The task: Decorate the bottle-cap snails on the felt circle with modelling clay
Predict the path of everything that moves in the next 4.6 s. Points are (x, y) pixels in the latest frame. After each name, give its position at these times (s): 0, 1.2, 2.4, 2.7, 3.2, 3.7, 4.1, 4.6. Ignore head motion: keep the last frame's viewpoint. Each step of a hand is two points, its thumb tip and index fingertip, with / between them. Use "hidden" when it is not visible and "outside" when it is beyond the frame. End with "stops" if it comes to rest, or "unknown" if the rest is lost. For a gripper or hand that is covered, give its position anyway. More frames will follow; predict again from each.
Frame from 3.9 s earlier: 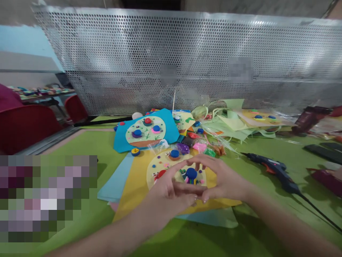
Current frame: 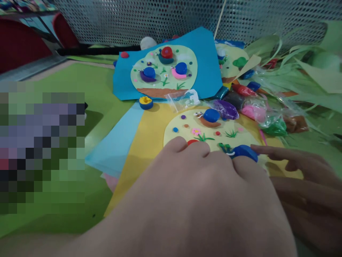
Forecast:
small plastic bag of green clay: (275, 126) (275, 126) (275, 126) (275, 126) (275, 126) (275, 126) (275, 126) (267, 125)
left hand: (236, 185)/(238, 199) (226, 187)/(233, 212) (221, 186)/(233, 198) (219, 181)/(228, 190) (221, 182)/(213, 198) unknown

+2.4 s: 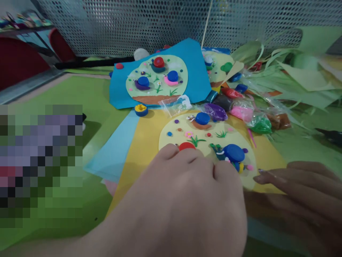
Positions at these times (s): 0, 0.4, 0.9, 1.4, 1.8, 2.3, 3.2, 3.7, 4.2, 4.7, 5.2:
small plastic bag of green clay: (261, 124) (261, 124) (261, 124) (261, 124) (261, 124) (255, 125) (225, 127) (228, 136) (240, 128) (245, 126) (239, 130)
left hand: (208, 183)/(220, 193) (207, 179)/(216, 187) (206, 178)/(203, 194) (238, 221)/(236, 228) (194, 146)/(192, 160) (175, 113)/(184, 121) (207, 138)/(207, 40) (204, 140)/(184, 46) (226, 122)/(170, 58) (223, 124)/(185, 55) (212, 137)/(188, 55)
right hand: (274, 211)/(267, 193) (282, 211)/(264, 186) (281, 207)/(256, 178) (280, 170)/(261, 132) (257, 170)/(237, 138) (260, 130)/(247, 108) (225, 135)/(220, 111) (223, 141)/(218, 120) (231, 133)/(224, 111) (234, 134)/(228, 112) (232, 137)/(221, 115)

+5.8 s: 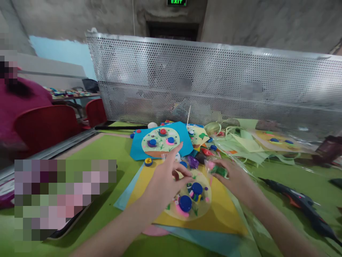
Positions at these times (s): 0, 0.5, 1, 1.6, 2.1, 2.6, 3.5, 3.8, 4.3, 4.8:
left hand: (191, 176)/(181, 144) (193, 181)/(187, 148) (196, 189)/(197, 152) (200, 186)/(188, 144) (207, 192)/(185, 154) (200, 210)/(205, 164) (191, 211)/(220, 181) (193, 213)/(221, 184) (198, 211)/(225, 182) (204, 215)/(235, 196)
right hand: (213, 172)/(211, 163) (214, 176)/(208, 165) (198, 192)/(198, 195) (205, 182)/(206, 188) (208, 181)/(217, 197) (198, 199)/(206, 194) (205, 192)/(202, 186) (206, 194)/(203, 189) (206, 192)/(205, 186) (208, 196)/(205, 195)

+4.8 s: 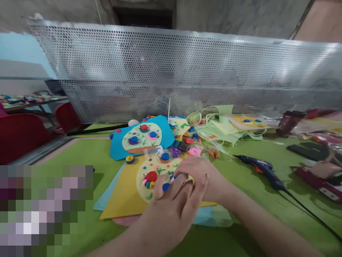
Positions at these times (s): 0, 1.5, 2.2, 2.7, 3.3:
left hand: (178, 198)/(200, 176) (176, 198)/(196, 169) (180, 195)/(189, 163) (177, 184)/(179, 166) (174, 183)/(172, 161)
right hand: (184, 181)/(182, 181) (181, 184)/(185, 180) (179, 192)/(186, 185) (176, 194)/(180, 181) (183, 173)/(175, 176)

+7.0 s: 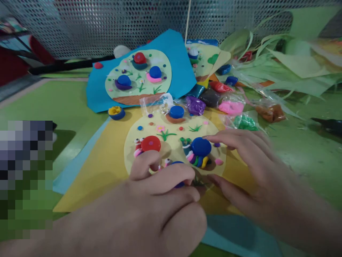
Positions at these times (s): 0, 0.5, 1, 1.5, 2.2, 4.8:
right hand: (217, 170)/(210, 143) (219, 170)/(208, 143) (218, 172)/(206, 146) (214, 169)/(205, 143) (211, 169)/(201, 145) (204, 174)/(204, 134)

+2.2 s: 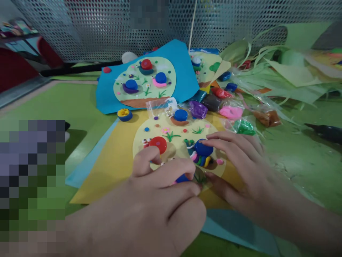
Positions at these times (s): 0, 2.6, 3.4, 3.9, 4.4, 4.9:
small plastic bag of green clay: (244, 128) (244, 128) (244, 128) (244, 128) (241, 130) (219, 162)
right hand: (213, 168)/(204, 146) (207, 172)/(206, 136) (204, 168)/(206, 135) (227, 142)/(226, 119) (228, 133)/(231, 118) (217, 156)/(207, 146)

